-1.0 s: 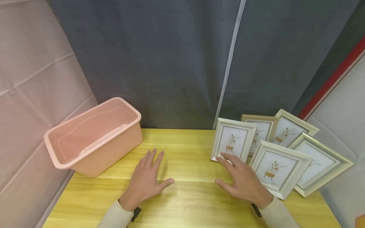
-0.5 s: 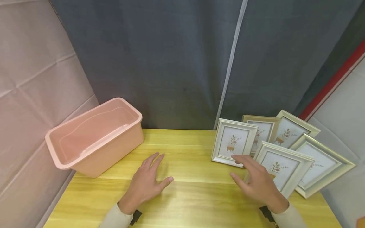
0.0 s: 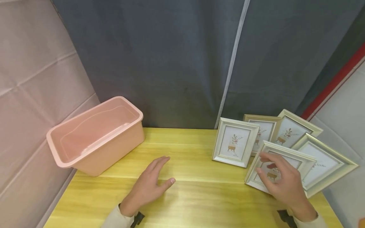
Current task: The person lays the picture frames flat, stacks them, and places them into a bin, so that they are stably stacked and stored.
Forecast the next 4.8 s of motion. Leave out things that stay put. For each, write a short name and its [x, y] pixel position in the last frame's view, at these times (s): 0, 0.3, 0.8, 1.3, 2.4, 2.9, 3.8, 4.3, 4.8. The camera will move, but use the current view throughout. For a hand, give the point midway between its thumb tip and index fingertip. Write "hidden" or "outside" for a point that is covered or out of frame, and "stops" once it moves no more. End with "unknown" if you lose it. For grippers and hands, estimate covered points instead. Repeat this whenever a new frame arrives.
white picture frame with gold trim: [279, 168] [279, 168] [279, 168] [279, 168] [277, 171] [272, 177] [243, 180] [227, 184] [218, 184]
left hand: [172, 170] [176, 171] [181, 173] [185, 176] [188, 177] [189, 177] [195, 177] [203, 174] [209, 178]
right hand: [260, 162] [279, 161] [305, 158] [307, 157] [300, 160] [295, 162] [265, 162] [247, 163] [239, 163]

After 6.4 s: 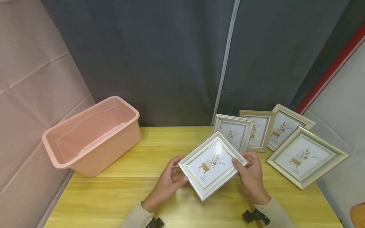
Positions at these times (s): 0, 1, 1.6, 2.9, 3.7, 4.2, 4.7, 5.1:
white picture frame with gold trim: [211, 164] [204, 167] [202, 176] [195, 178] stops
left hand: [185, 168] [178, 162] [176, 166] [173, 168] stops
right hand: [239, 160] [231, 160] [222, 164] [215, 169] [218, 167] [226, 151] [241, 132] [243, 119]

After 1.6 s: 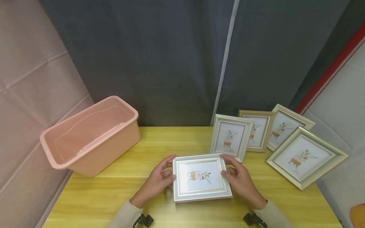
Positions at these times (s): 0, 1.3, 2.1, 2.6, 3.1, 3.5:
white picture frame with gold trim: [201, 177] [194, 178] stops
right hand: [222, 165] [215, 169] [217, 167] [226, 151] [241, 133] [243, 119]

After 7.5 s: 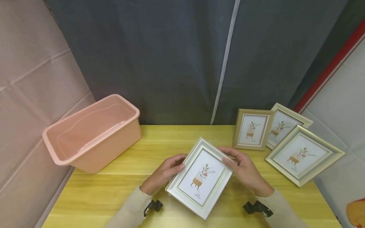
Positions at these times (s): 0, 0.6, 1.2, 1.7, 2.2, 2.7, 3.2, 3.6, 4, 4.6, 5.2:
white picture frame with gold trim: [202, 177] [203, 177] [203, 171] [207, 166] [206, 163] [204, 163] [202, 167] [199, 169] [196, 170] stops
left hand: [188, 162] [190, 165] [186, 165] [183, 166] [184, 167] [182, 165] [177, 162] [173, 160] stops
right hand: [221, 154] [222, 154] [223, 153] [228, 151] [229, 152] [227, 155] [224, 159] [221, 162] [218, 165] [216, 168] [216, 170]

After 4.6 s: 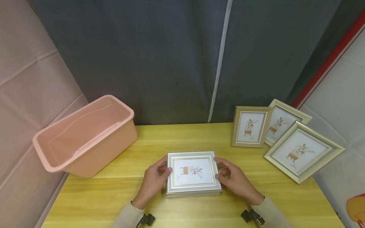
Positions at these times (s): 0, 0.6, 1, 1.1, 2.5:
right hand: [215, 168] [215, 171] [215, 171] [215, 171] [251, 138]

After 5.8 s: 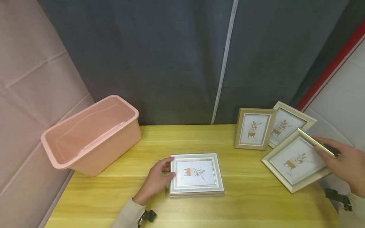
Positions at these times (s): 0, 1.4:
champagne gold picture frame: [298, 160] [267, 154]
right hand: [318, 141] [293, 138]

